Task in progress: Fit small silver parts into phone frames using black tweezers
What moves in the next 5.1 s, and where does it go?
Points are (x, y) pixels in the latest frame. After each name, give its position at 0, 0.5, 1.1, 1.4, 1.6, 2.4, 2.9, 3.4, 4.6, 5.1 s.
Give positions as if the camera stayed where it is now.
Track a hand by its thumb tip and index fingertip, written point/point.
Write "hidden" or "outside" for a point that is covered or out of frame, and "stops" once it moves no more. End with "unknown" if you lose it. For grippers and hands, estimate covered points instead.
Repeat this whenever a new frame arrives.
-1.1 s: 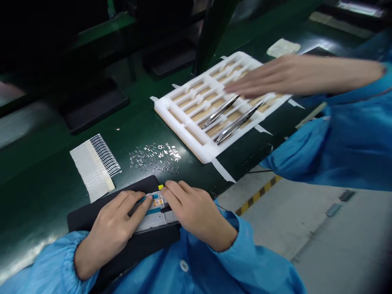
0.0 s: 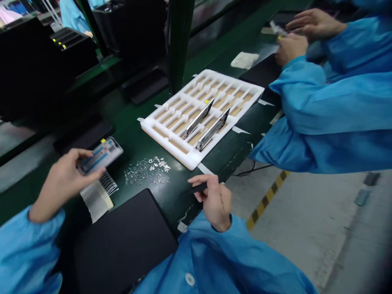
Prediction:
black tweezers: (197, 189) (195, 188) (199, 187) (212, 179) (203, 177) (189, 178) (176, 206) (162, 205) (163, 210) (162, 216)
phone frame with blue strips: (100, 157) (102, 120) (33, 177) stops
phone frame with blue strips: (213, 130) (213, 130) (225, 114) (186, 133) (155, 199) (149, 211) (143, 226) (142, 228) (144, 227) (142, 230)
left hand: (102, 168)/(91, 156) (117, 117)/(109, 120) (215, 114)/(216, 117) (180, 131)/(190, 119) (137, 209)/(153, 194) (130, 229)/(145, 214) (139, 209)/(148, 207) (139, 210)/(148, 207) (141, 210)/(147, 209) (135, 217)/(141, 209)
right hand: (213, 174)/(189, 183) (208, 178)/(183, 182) (213, 178)/(189, 179) (209, 173)/(198, 175) (189, 174)/(188, 172) (176, 176)/(177, 175) (161, 208)/(156, 208) (152, 208)/(148, 208) (153, 210)/(146, 209) (154, 215)/(143, 212)

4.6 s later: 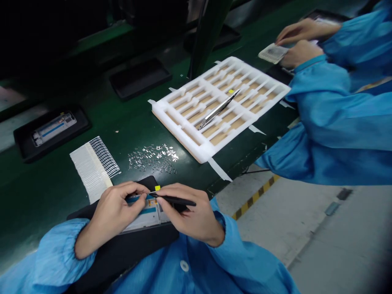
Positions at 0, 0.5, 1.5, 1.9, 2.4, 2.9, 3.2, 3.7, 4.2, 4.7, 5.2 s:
black tweezers: (173, 199) (170, 205) (176, 214) (170, 210) (163, 206) (158, 220) (178, 204) (201, 191) (204, 190) (201, 186) (207, 171)
phone frame with blue strips: (145, 213) (144, 215) (142, 212) (149, 211) (146, 211) (146, 212) (148, 209) (122, 151) (115, 88) (104, 97) (104, 97)
phone frame with blue strips: (219, 109) (219, 109) (219, 109) (219, 109) (219, 109) (219, 109) (219, 109) (219, 109) (219, 109) (233, 97) (190, 140)
left hand: (145, 196)/(150, 196) (139, 202)/(145, 195) (133, 202)/(133, 199) (143, 212)/(143, 208) (132, 209)/(139, 203) (136, 210)/(147, 198) (140, 212)/(146, 199) (129, 161)/(121, 148) (133, 65)/(130, 55) (228, 100)/(229, 93) (172, 140)/(206, 125)
right hand: (161, 198)/(154, 196) (160, 202)/(151, 199) (172, 210)/(156, 202) (164, 209)/(153, 208) (164, 194)/(155, 194) (161, 202)/(154, 193) (172, 198)/(165, 189) (209, 186)/(185, 187) (208, 184)/(188, 185) (210, 178)/(185, 179) (197, 168)/(194, 166)

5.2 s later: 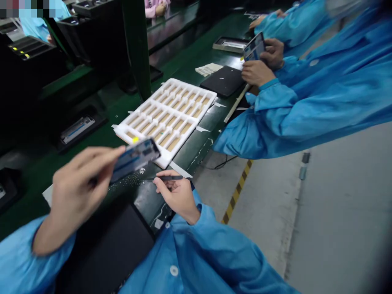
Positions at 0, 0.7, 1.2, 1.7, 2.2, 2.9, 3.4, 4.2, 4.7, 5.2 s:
black tweezers: (165, 178) (159, 181) (164, 187) (133, 208) (134, 205) (133, 214) (131, 218) (142, 204) (132, 228) (138, 222)
phone frame with blue strips: (130, 161) (123, 219) (116, 224) (114, 236) (113, 235) (113, 235) (107, 238) (107, 237) (107, 237) (116, 235)
left hand: (112, 166)/(130, 150) (99, 243)/(115, 222) (104, 227)/(115, 213) (113, 218)/(124, 212) (116, 217)/(123, 215) (117, 214)/(122, 214) (104, 220)/(110, 212) (86, 207)/(85, 212) (100, 221)/(101, 225) (108, 229)/(113, 224)
right hand: (155, 178)/(156, 176) (150, 181)/(150, 180) (151, 188)/(149, 187) (124, 214)/(121, 215) (123, 212)/(121, 213) (125, 216)/(116, 216) (126, 219)/(115, 219) (135, 207)/(129, 207) (113, 225)/(109, 223) (132, 207)/(128, 210)

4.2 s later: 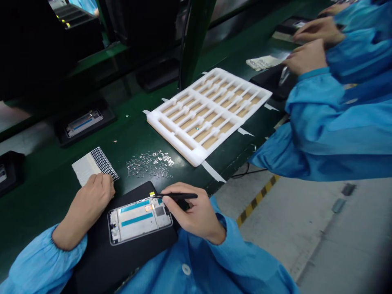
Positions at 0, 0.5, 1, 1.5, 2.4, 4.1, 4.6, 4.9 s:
black tweezers: (176, 196) (168, 219) (168, 213) (158, 214) (188, 204) (212, 181) (200, 173) (194, 170)
phone frame with blue strips: (140, 219) (140, 219) (142, 219) (142, 218) (146, 217) (144, 81) (135, 91) (135, 91)
left hand: (111, 184)/(108, 189) (131, 202)/(131, 206) (135, 212)/(138, 207) (131, 216)/(137, 209) (136, 214)/(145, 204) (157, 70)/(151, 65) (142, 189)/(138, 189) (145, 202)/(143, 202)
right hand: (166, 197)/(161, 195) (147, 210)/(144, 207) (164, 197)/(157, 198) (158, 198)/(155, 197) (175, 195)/(170, 192) (222, 173)/(195, 178) (191, 169)/(186, 168) (184, 169)/(182, 166)

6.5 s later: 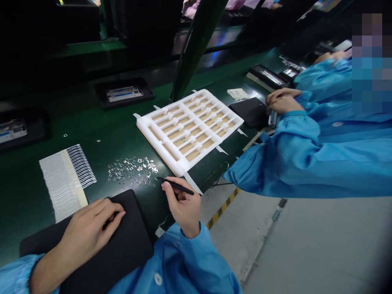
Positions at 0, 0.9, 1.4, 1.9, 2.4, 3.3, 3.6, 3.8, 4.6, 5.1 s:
black tweezers: (176, 185) (166, 184) (169, 183) (166, 181) (169, 180) (172, 182) (171, 184) (172, 183) (178, 186) (180, 187)
left hand: (122, 213)/(123, 212) (122, 212)/(123, 212) (137, 209)/(138, 194) (139, 201)/(144, 188) (139, 199)/(145, 186) (138, 199)/(143, 183) (139, 199)/(149, 188) (139, 198)/(150, 188) (140, 198)/(150, 188) (139, 198)/(148, 186)
right hand: (167, 183)/(166, 179) (160, 182)/(155, 180) (157, 183)/(155, 180) (154, 183)/(155, 182) (160, 178)/(158, 175) (161, 181)/(160, 179) (159, 186)/(160, 185) (159, 185)/(160, 185) (169, 183)/(166, 181) (170, 185)/(169, 183)

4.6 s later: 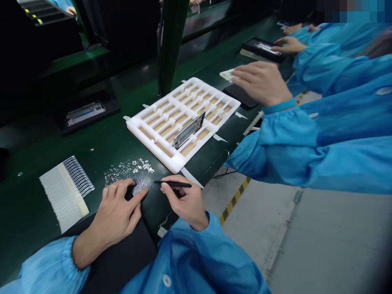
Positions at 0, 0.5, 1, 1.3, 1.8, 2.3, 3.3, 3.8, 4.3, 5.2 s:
black tweezers: (173, 184) (174, 185) (170, 186) (172, 184) (172, 180) (181, 180) (171, 177) (179, 179) (181, 179) (178, 181)
phone frame with blue strips: (189, 131) (189, 131) (189, 131) (189, 131) (189, 131) (189, 131) (189, 131) (189, 131) (189, 131) (141, 189)
left hand: (136, 201)/(146, 190) (136, 201)/(144, 188) (136, 201)/(143, 188) (136, 201)/(143, 188) (137, 201)/(151, 184) (138, 201)/(151, 182) (138, 195)/(151, 179) (138, 194)/(152, 177) (169, 165)/(169, 150) (126, 188)/(142, 175)
right hand: (162, 182)/(161, 180) (164, 184)/(163, 182) (163, 185)/(159, 184) (165, 184)/(160, 182) (161, 182)/(160, 180) (172, 179)/(171, 176) (159, 177)/(160, 176) (169, 177)/(167, 174) (169, 176)/(166, 172) (165, 182)/(163, 179)

